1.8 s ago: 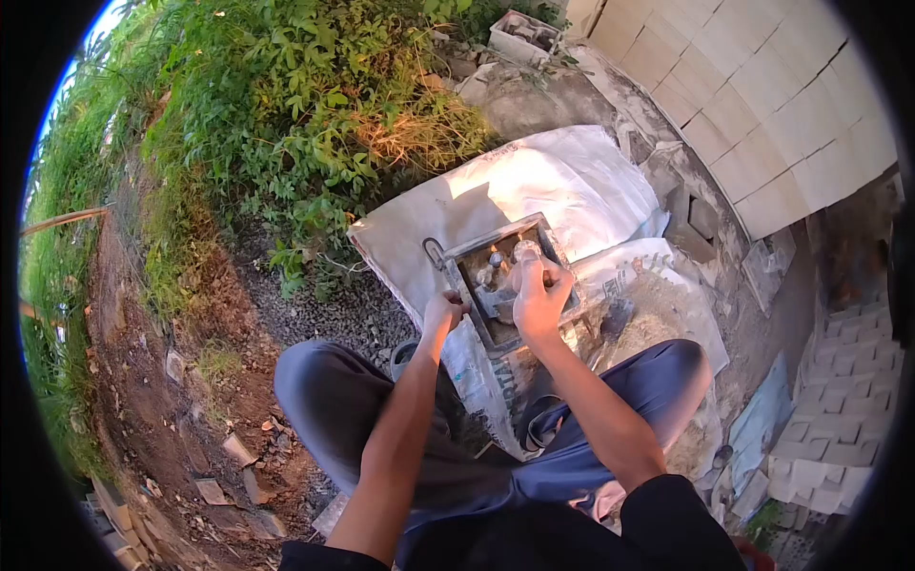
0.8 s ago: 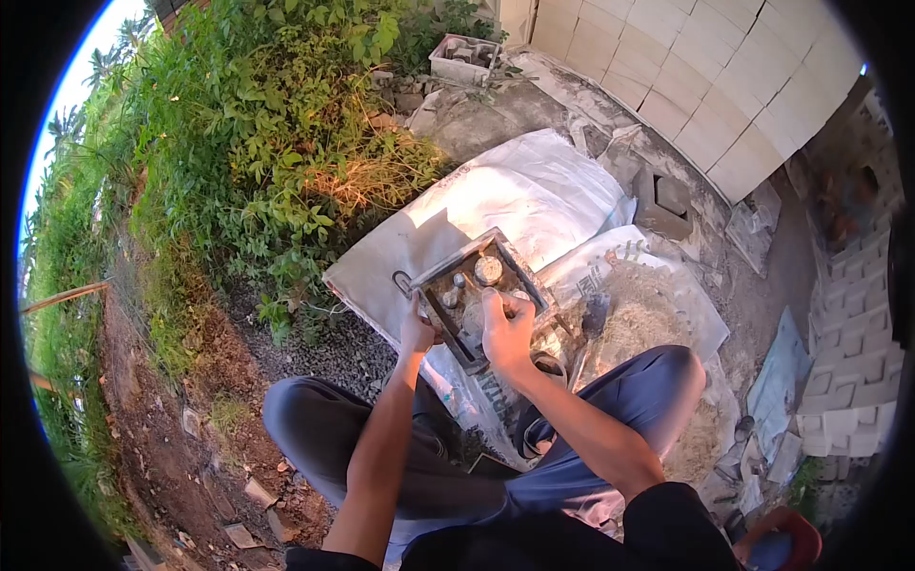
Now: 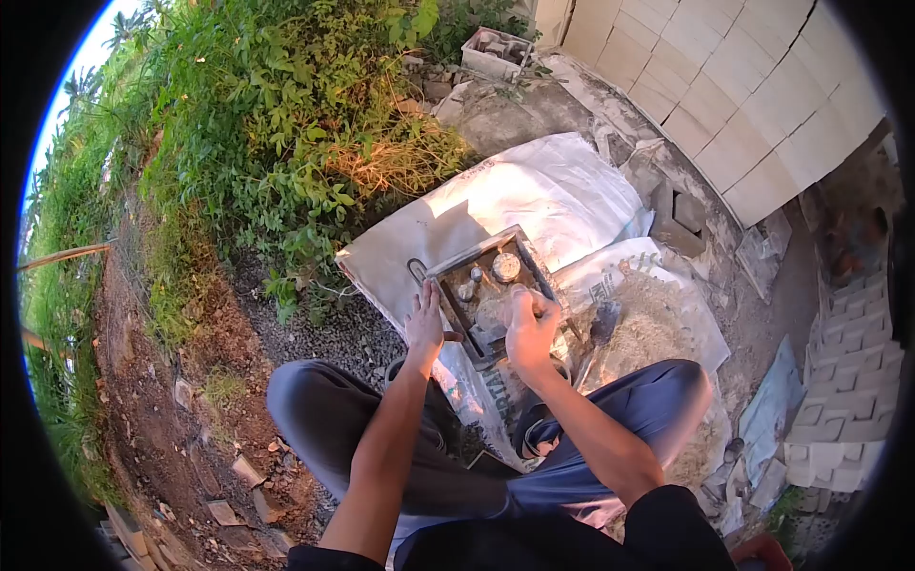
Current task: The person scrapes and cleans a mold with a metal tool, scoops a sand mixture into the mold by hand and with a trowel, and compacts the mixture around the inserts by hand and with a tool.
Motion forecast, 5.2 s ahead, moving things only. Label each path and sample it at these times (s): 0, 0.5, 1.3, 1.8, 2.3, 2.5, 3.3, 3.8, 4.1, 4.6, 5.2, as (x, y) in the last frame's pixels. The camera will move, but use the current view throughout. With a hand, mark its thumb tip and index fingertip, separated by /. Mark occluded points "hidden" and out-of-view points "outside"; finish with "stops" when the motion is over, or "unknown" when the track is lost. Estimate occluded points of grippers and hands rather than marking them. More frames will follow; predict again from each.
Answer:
metal tamping tool with flat head: (510, 308) (511, 306) (513, 331) (528, 325) (515, 324) (516, 316) (542, 311) (541, 316) (536, 311) (559, 318) (555, 317)
left hand: (457, 344)/(434, 285) (456, 343)/(431, 286) (464, 347)/(439, 289) (463, 348)/(438, 290) (464, 348)/(438, 291) (466, 349)/(439, 291) (467, 347)/(437, 289) (466, 347)/(447, 293) (470, 350)/(485, 324) (476, 365)/(474, 304) (475, 362)/(484, 311)
right hand: (517, 284)/(512, 321) (494, 293)/(495, 323) (499, 310)/(499, 339) (513, 304)/(513, 333) (496, 304)/(496, 336) (497, 295)/(505, 326) (561, 291)/(541, 322) (555, 295)/(536, 325) (556, 287)/(536, 317) (580, 297)/(560, 324) (588, 287)/(565, 316)

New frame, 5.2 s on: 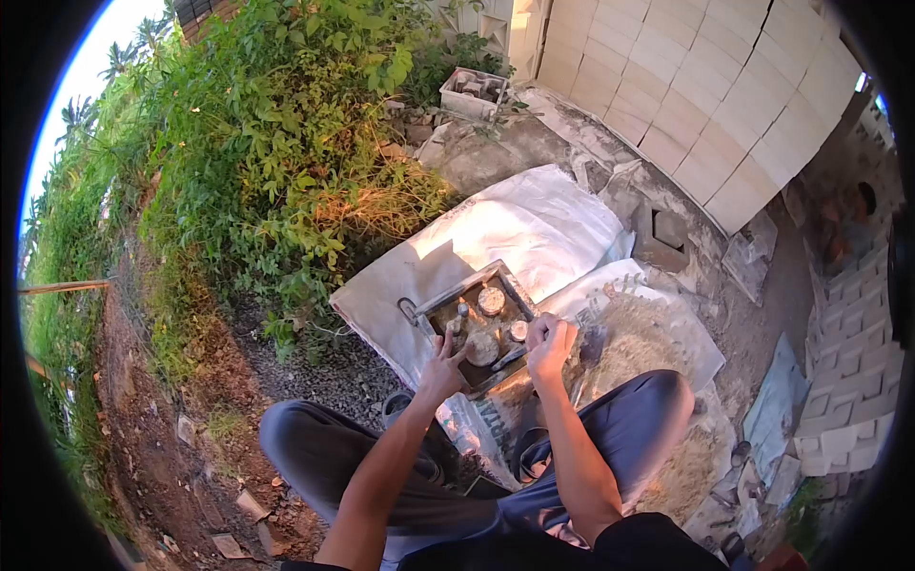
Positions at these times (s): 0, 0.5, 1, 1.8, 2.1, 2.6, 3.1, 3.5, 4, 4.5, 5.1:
metal tamping tool with flat head: (532, 343) (542, 340) (540, 333) (541, 324) (542, 326) (536, 338) (545, 346) (553, 336) (517, 356) (513, 355) (510, 354)
left hand: (466, 392)/(471, 344) (464, 395)/(471, 344) (482, 365)/(486, 337) (489, 320)/(489, 294) (479, 358)/(472, 331) (467, 402)/(456, 351) (482, 400)/(475, 351) (481, 403)/(475, 349) (479, 402)/(473, 348) (477, 403)/(442, 341) (479, 402)/(435, 342)
right hand: (560, 312)/(542, 341) (565, 315)/(551, 345) (561, 309)/(550, 336) (561, 303)/(551, 332) (565, 305)/(550, 331) (558, 315)/(544, 340) (570, 306)/(558, 334) (589, 304)/(571, 331) (546, 325)/(530, 355) (534, 329)/(523, 358) (532, 327)/(519, 360)

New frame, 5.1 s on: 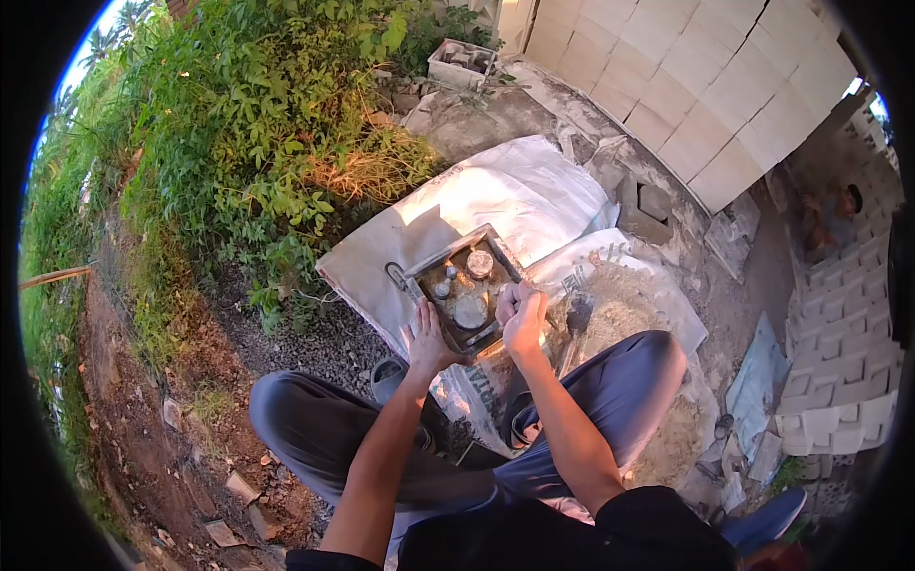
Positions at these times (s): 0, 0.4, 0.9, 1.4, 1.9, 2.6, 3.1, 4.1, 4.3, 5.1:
metal tamping tool with flat head: (508, 308) (513, 306) (534, 296) (557, 286) (533, 294) (548, 287) (565, 285) (564, 284) (564, 283) (548, 286)
right hand: (530, 280)/(517, 315) (536, 278)/(524, 310) (563, 271)/(542, 301) (586, 255)/(567, 290) (555, 268)/(542, 300) (571, 267)/(556, 296) (589, 266)/(571, 295) unknown

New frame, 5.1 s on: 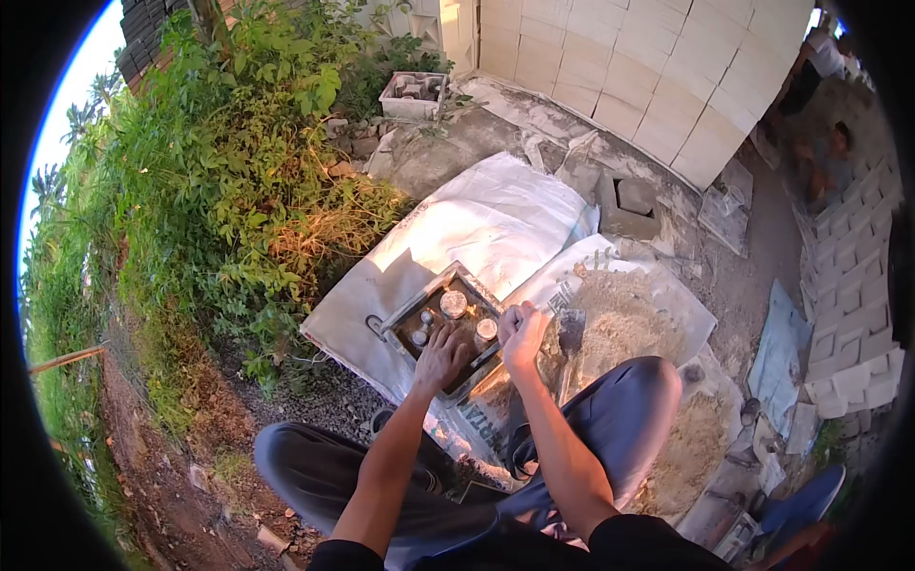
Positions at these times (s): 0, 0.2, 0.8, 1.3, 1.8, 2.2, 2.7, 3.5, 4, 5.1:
metal tamping tool with flat head: (505, 330) (498, 335) (491, 305) (494, 303) (490, 290) (472, 268) (452, 258) (463, 270) (466, 275) (495, 303)
left hand: (467, 349)/(462, 328) (463, 341)/(449, 312) (468, 342)/(453, 311) (468, 344)/(452, 313) (464, 342)/(449, 310) (464, 341)/(449, 308) (467, 342)/(452, 309) (464, 341)/(448, 308) stops
right hand: (533, 300)/(518, 330) (592, 280)/(563, 301) (573, 251)/(542, 276) (529, 267)/(511, 284) (527, 251)/(516, 280) (501, 222)/(496, 251) (474, 219)/(469, 247) (490, 235)/(487, 268) (502, 234)/(498, 267) (535, 268)/(525, 299)

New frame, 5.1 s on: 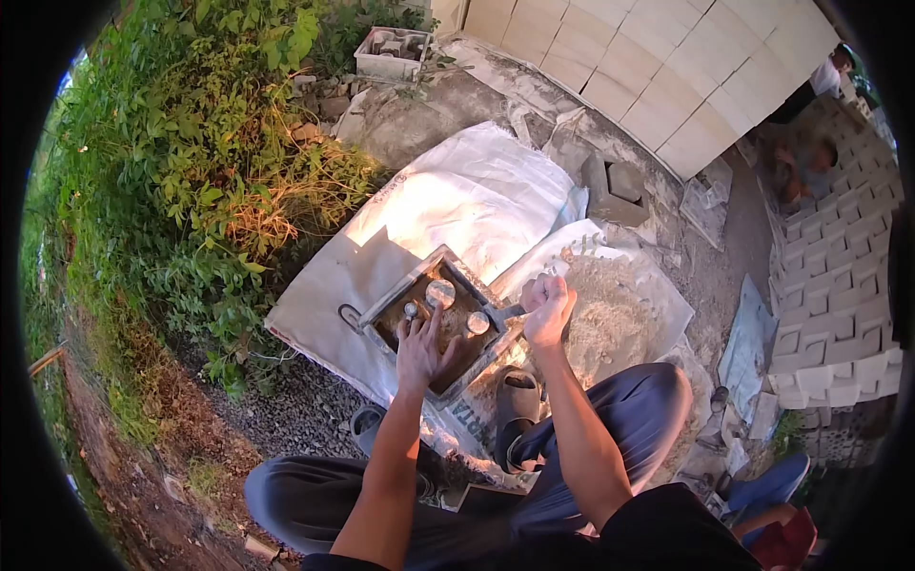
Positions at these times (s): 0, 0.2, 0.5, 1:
metal tamping tool with flat head: (513, 311) (503, 301) (495, 285) (499, 258)
right hand: (562, 275)/(545, 307) (527, 253)/(522, 287) (518, 228)/(516, 255) (520, 214)/(516, 248)

